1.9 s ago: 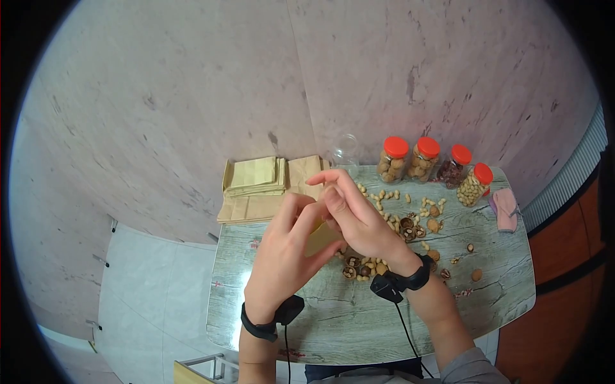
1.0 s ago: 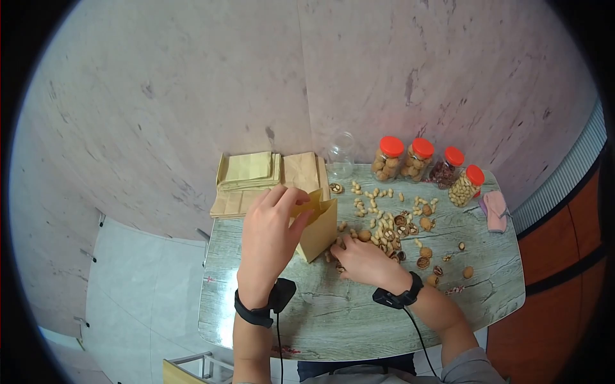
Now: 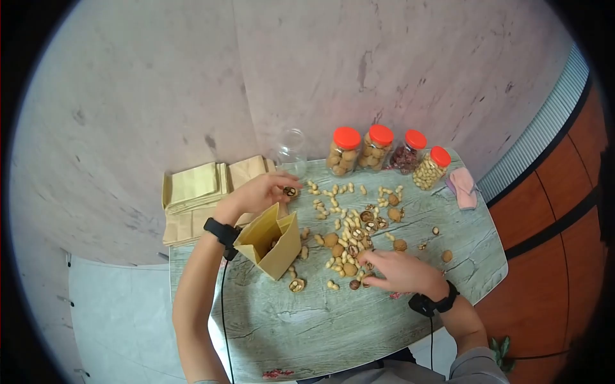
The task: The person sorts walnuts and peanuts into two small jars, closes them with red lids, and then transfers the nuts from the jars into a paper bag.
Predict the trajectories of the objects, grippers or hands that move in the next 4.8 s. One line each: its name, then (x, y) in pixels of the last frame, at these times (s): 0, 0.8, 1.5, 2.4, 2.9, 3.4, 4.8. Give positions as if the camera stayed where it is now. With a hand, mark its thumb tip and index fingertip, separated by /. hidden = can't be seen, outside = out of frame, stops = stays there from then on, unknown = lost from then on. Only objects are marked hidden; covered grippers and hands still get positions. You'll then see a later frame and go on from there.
cracked walnut half: (297, 284) (297, 284) (309, 287) (304, 279) (299, 271) hidden hidden
handful of walnut shells: (366, 268) (390, 269) (376, 268) (285, 220) (307, 198) (271, 221) hidden
left hand: (286, 197)/(300, 189) (211, 274)/(216, 274) (303, 297)/(295, 294) (327, 283)/(320, 273) (303, 284)/(291, 270) (244, 241)/(241, 212) (254, 245)/(244, 210)
right hand: (367, 279)/(366, 265) (380, 273)/(384, 266) (369, 276)/(371, 262) (272, 235)/(272, 205) (290, 206)/(299, 182) (269, 225)/(271, 200) (321, 209)/(319, 198)

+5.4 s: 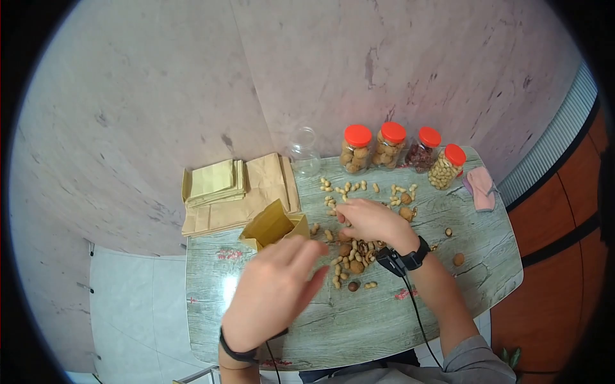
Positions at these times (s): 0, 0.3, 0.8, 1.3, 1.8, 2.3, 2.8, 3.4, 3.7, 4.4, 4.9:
brown walnut shell: (344, 235) hidden hidden hidden hidden hidden (372, 223) (264, 224) hidden hidden hidden
left hand: (316, 269)/(317, 253) (346, 259)/(347, 245) (345, 253)/(343, 241) (345, 254)/(345, 240) (358, 253)/(354, 238) (370, 236)/(362, 222) (376, 231)/(364, 222) (270, 231)/(256, 229) (268, 230)/(261, 219) (262, 226)/(263, 210) (264, 225)/(266, 209)
right hand: (343, 229)/(344, 218) (347, 230)/(345, 222) (358, 221)/(359, 212) (379, 237)/(387, 225) (386, 239)/(392, 220) (390, 229)/(399, 218) (391, 214)/(394, 208) (376, 230)/(396, 216) (383, 229)/(395, 218) (399, 225)/(408, 214) (382, 247)/(387, 233)

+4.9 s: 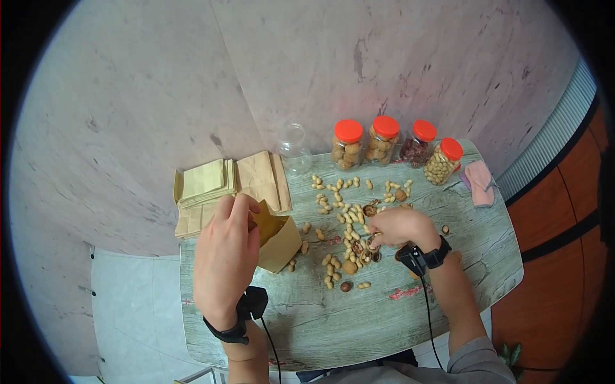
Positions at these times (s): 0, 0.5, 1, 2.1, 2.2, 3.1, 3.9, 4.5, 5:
round tan walnut: (457, 257) (457, 257) (457, 257) (457, 257) (457, 257) (457, 257) (456, 261) (455, 265) (369, 297)
handful of walnut pieces: (395, 226) (393, 226) hidden (276, 199) (271, 206) (259, 226) hidden hidden hidden
left hand: (249, 228)/(249, 212) (257, 230)/(255, 216) (367, 253)/(376, 242) (253, 247)/(246, 212) (248, 248)/(240, 210) (245, 244)/(238, 211) (254, 245)/(238, 215) (293, 269)/(286, 237) (342, 289)/(341, 257)
right hand: (376, 246)/(380, 231) (393, 227)/(397, 216) (390, 227)/(398, 211) (261, 213)/(270, 185) (259, 220)/(267, 192) (268, 223)/(256, 198) (351, 194)/(352, 167) (453, 269)/(460, 254) (417, 277)/(424, 262)

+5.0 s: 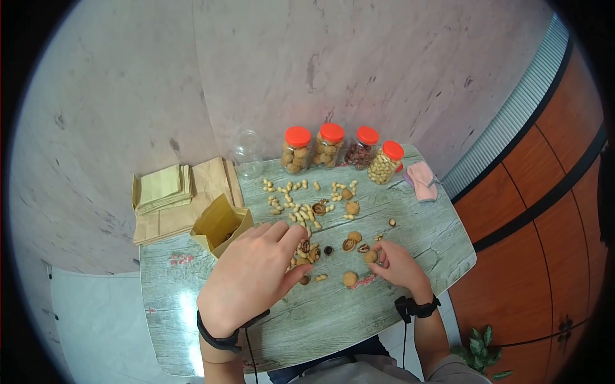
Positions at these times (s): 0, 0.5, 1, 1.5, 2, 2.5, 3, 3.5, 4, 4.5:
round tan walnut: (350, 278) (350, 278) (350, 278) hidden hidden hidden (257, 220) hidden hidden hidden
small brown walnut: (347, 194) (347, 194) (358, 209) (369, 225) (368, 227) stops
walnut shell piece: (355, 237) (355, 237) (355, 237) (355, 237) (342, 243) (328, 248) (299, 192) hidden hidden hidden
left hand: (305, 269)/(301, 239) (309, 275)/(303, 241) (306, 271)/(300, 238) (332, 274)/(334, 269) (305, 231)/(296, 227) (295, 225)/(280, 220) (267, 234)/(257, 215) (291, 262)/(281, 245) (285, 244)/(283, 240) (305, 268)/(296, 259)
right hand: (371, 266)/(376, 252) (349, 213)/(353, 194) (351, 199)/(354, 195) (365, 231)/(367, 221) (341, 249)/(335, 238) (328, 256)/(327, 246) (300, 205)/(304, 191) (253, 201)/(247, 187) (314, 257)/(306, 245) (345, 234)/(341, 223)

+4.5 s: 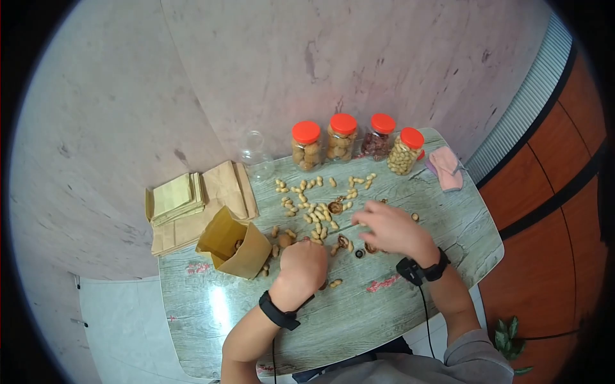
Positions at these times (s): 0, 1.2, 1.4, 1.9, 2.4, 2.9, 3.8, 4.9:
open brown paper bag: (234, 244) (234, 244) (234, 244) (236, 247) (208, 255) (229, 245) (236, 238) (241, 248)
hollow walnut half shell: (335, 206) (331, 203) (285, 190) hidden hidden hidden hidden hidden
left hand: (321, 273)/(312, 264) (223, 243)/(211, 225) (223, 245)/(205, 220) (203, 229)/(196, 224) (175, 234)/(170, 236) (195, 228)/(187, 227) (219, 240)/(207, 234) (236, 248)/(227, 238)
right hand: (362, 236)/(358, 224) (333, 208)/(333, 199) (295, 196)/(293, 185) (273, 209)/(270, 195) (320, 185)/(319, 171) (374, 162)/(376, 148) (388, 199)/(389, 178) (365, 251)/(364, 233)

